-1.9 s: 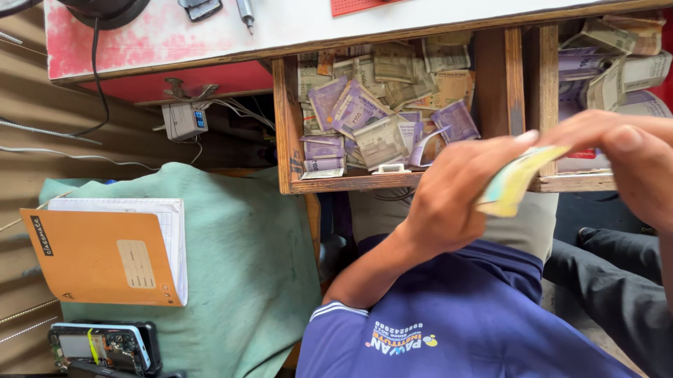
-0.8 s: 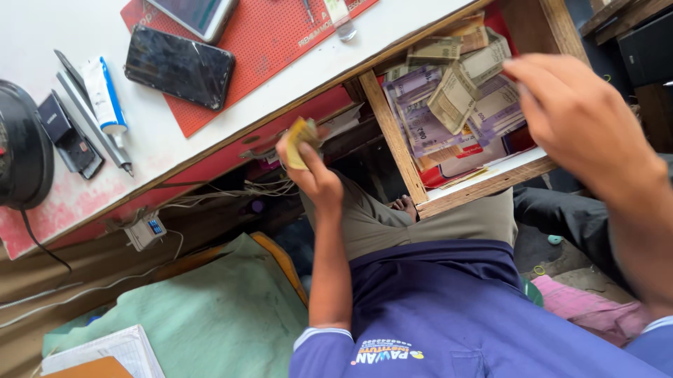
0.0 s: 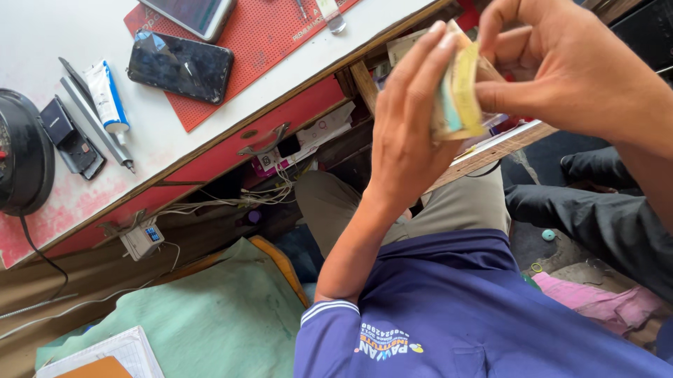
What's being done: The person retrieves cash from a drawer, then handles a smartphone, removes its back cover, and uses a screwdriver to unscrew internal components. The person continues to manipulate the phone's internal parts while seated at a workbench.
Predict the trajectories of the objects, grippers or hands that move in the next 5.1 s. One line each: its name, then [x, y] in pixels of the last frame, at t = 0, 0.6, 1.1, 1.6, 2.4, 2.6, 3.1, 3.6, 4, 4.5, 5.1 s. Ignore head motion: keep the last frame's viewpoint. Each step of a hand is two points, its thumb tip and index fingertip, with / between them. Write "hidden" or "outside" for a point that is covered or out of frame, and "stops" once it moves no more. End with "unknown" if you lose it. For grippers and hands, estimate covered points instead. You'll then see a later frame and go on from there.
plywood drawer with pale front: [478, 110] [478, 110] [478, 110] [478, 110] [478, 110] [478, 110] [478, 110] [478, 110] [478, 110] [451, 65] [391, 72]
bunch of banknotes with yellow note on top: [461, 89] [361, 65] [374, 9] [348, 40] [375, 42] [367, 42] [354, 79] [394, 106] [424, 252] [475, 143] [321, 129]
orange 200-rupee banknote: [486, 76] [384, 87] [386, 43] [390, 77] [436, 77] [432, 66] [460, 48] [376, 40] [428, 89] [467, 126] hidden
purple 100-rupee banknote: hidden hidden [452, 76] [481, 65] [471, 83] [476, 81] [513, 56] [433, 92] [449, 243] hidden hidden
creased purple 100-rupee banknote: hidden hidden hidden hidden hidden hidden hidden hidden hidden [573, 41] [383, 104]
left hand: [477, 119]/[438, 54] [393, 87]/[376, 59] [420, 42]/[376, 12] [388, 67]/[370, 35] [389, 36]/[389, 21] [380, 37]/[384, 22] [333, 58]/[365, 35] [369, 88]/[387, 82] [412, 238]/[433, 221] [442, 140]/[455, 129] [320, 152]/[325, 144]
right hand: [469, 92]/[473, 59] [437, 86]/[435, 76] [469, 60]/[472, 45] [474, 8]/[478, 7] [476, 66]/[469, 63] [468, 65]/[476, 50] [502, 37]/outside [444, 104]/[442, 28] [451, 80]/[459, 59] [544, 16]/[550, 5] [405, 60]/[401, 68]

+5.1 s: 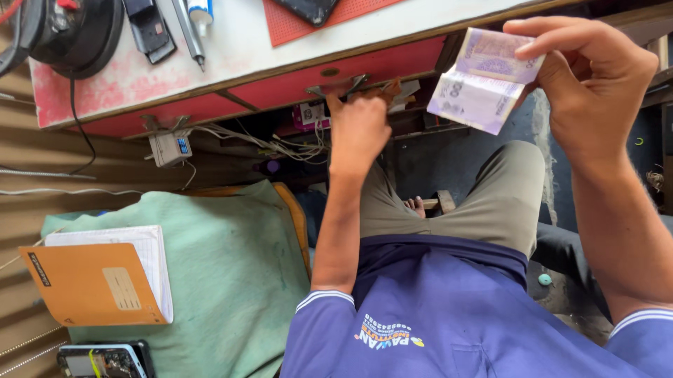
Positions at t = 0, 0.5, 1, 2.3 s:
wooden drawer with red front: [336, 78] [340, 114] [341, 98] [349, 75]
plywood drawer with pale front: [599, 26] [599, 26] [531, 48] hidden
bunch of banknotes with yellow note on top: [387, 94] [413, 170] [416, 156] [414, 178]
creased purple 100-rupee banknote: [486, 80] [378, 84] [378, 84] hidden
left hand: [377, 117]/[385, 110] [394, 184]/[408, 161] [399, 157]/[416, 137] [405, 165]/[402, 149]
right hand: [534, 39]/[528, 46] [453, 84]/[436, 67] [497, 100]/[552, 64] [432, 179]/[433, 159]

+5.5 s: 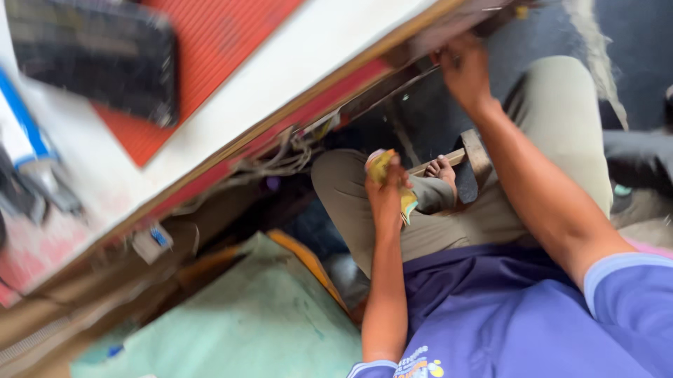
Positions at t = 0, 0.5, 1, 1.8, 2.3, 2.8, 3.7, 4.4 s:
bunch of banknotes with yellow note on top: [391, 181] [432, 61] [438, 99] [449, 170] [361, 228] [353, 235] [456, 159] [425, 190]
purple 100-rupee banknote: hidden hidden hidden hidden hidden hidden [332, 169] [346, 189]
left hand: [395, 147]/[391, 143] [464, 46]/[449, 35] [452, 23]/[445, 14] [471, 133]/[462, 122] [350, 210]/[347, 187] [357, 225]/[320, 190] [375, 202]/[362, 185] [386, 200]/[361, 188]
right hand: [423, 22]/[409, 12] [538, 238]/[539, 221] [502, 253]/[503, 233] [483, 162]/[485, 136] outside unknown

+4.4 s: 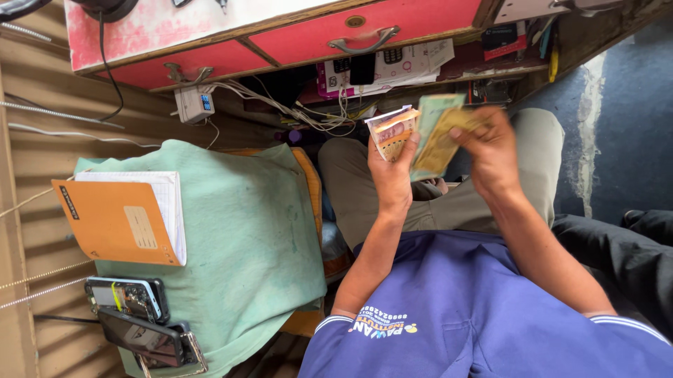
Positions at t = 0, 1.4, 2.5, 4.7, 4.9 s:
bunch of banknotes with yellow note on top: [447, 134] [451, 135] outside hidden hidden
purple 100-rupee banknote: [387, 116] [426, 136] outside hidden hidden
left hand: [412, 136]/[397, 122] [429, 144]/[426, 132] outside outside outside
right hand: [453, 122]/[463, 107] [463, 124]/[467, 113] outside unknown

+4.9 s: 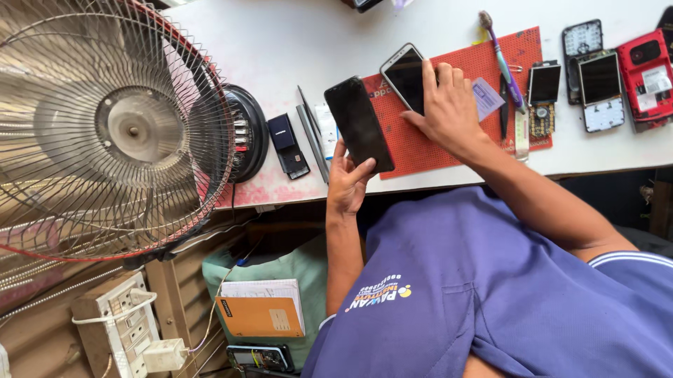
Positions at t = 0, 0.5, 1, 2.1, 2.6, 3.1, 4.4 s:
black smartphone with red back: [359, 126] [358, 118] [447, 87] [403, 171] [365, 114] [426, 101] [401, 99]
white smartphone: [412, 82] [460, 123] [474, 115] stops
small metal pin: [514, 68] [514, 68] [514, 68] [514, 68] [510, 74] [447, 112] [428, 132]
left hand: [374, 162]/[355, 128] [359, 131]/[370, 123] [451, 139]/[439, 98] [375, 163]/[373, 142] [382, 144]/[344, 102] [439, 113]/[437, 111] [426, 116]/[425, 116]
right hand: [405, 109]/[429, 58] [450, 151]/[476, 99] [456, 86]/[458, 48] [465, 130]/[454, 118] [506, 76]/[515, 72] [454, 119]/[449, 108] [437, 131]/[440, 114]

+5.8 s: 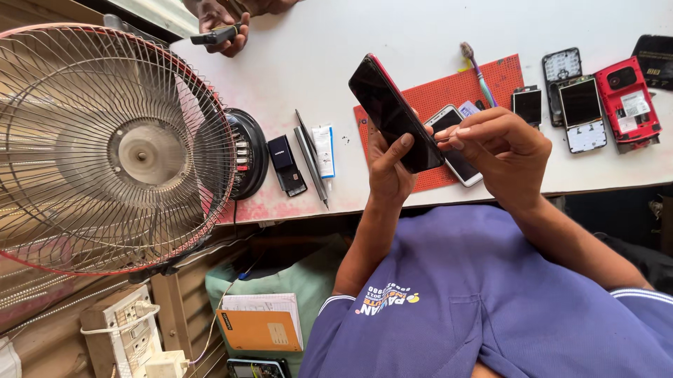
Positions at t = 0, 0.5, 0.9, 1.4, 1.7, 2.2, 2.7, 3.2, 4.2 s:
black smartphone with red back: [395, 113] [391, 112] [382, 111] [380, 108] [377, 110] [376, 113] [355, 119] [366, 122] [367, 131]
small metal pin: [442, 142] [441, 146] [437, 138] [438, 129] [436, 130] [435, 132] [449, 86] stops
left hand: [408, 135]/[395, 105] [405, 135]/[392, 106] [402, 126]/[372, 95] [403, 123]/[366, 94] [401, 125]/[363, 96] [401, 127]/[363, 102] [378, 129]/[341, 109] [389, 131]/[358, 114] [387, 139]/[358, 116]
right hand: [458, 138]/[464, 133] [456, 145]/[465, 140] [449, 138]/[455, 129] [451, 129]/[457, 120] [449, 127]/[456, 121] [446, 129]/[452, 125] [446, 82]/[450, 77] [413, 134]/[404, 124] [415, 138]/[401, 133]

